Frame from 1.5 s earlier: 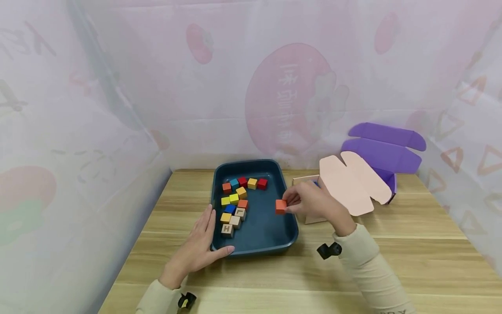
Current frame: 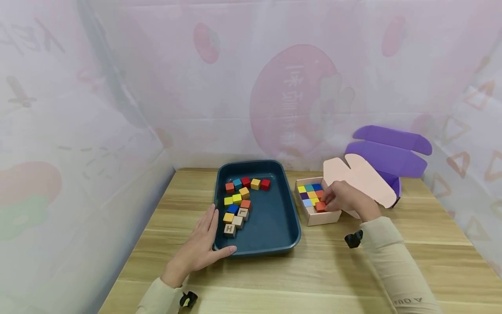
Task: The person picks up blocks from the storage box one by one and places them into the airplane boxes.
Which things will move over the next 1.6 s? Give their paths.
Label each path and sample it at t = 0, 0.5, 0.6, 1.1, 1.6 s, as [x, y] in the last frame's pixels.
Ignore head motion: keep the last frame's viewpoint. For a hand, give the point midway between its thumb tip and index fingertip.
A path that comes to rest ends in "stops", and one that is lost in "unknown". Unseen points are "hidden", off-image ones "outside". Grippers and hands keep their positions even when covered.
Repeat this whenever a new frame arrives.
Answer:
right hand: [317, 207] [315, 207] [315, 208] [310, 201] [281, 193]

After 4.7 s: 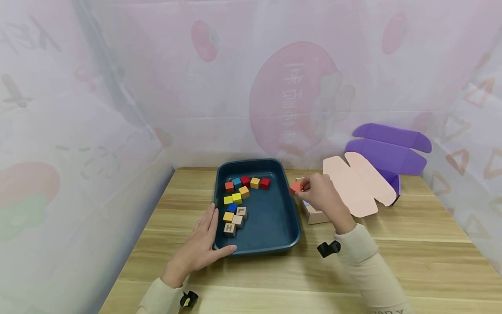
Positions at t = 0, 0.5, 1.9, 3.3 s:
orange block: [296, 188] [321, 188] hidden hidden
right hand: [291, 191] [314, 194] [315, 190] [289, 187]

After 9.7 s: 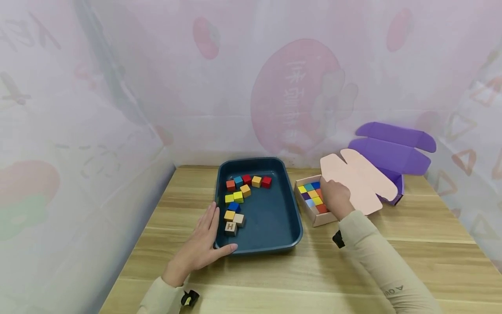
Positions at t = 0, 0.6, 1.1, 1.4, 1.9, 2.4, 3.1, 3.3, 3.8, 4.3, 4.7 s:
pink cardboard box: [329, 191] [329, 190] [329, 190] [329, 190] [329, 191] [329, 188] [325, 181] [321, 179] [316, 176] [314, 171] [314, 168]
right hand: [317, 191] [317, 193] [323, 200] [328, 211] [331, 213] [332, 206] [332, 195] [331, 189] [330, 180] [327, 171] [325, 169]

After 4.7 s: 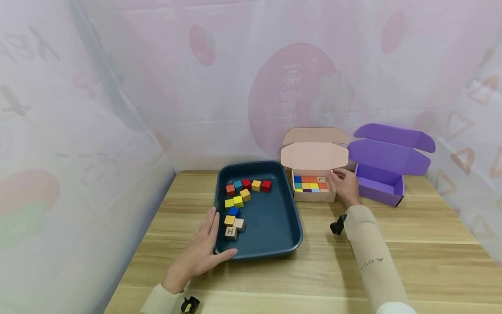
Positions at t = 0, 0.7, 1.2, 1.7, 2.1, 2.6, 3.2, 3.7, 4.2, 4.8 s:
purple cardboard box: [384, 170] [384, 170] [384, 170] [384, 170] [381, 171] [384, 176] [386, 187] [369, 194] [351, 197] [343, 198]
right hand: [324, 171] [331, 168] [377, 169] [398, 192] [395, 191] [403, 203] [407, 210] [391, 216] [372, 218] [364, 209]

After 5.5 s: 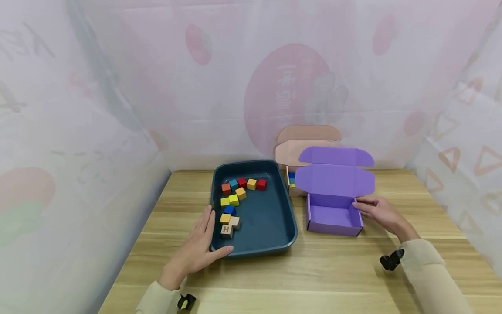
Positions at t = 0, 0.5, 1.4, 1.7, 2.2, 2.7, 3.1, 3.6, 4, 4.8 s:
purple cardboard box: [334, 195] [334, 202] [335, 211] [334, 210] [328, 205] stops
right hand: [346, 201] [343, 215] [340, 232] [331, 225] [325, 221] [324, 218] [325, 219] [323, 240] [296, 243] [252, 219]

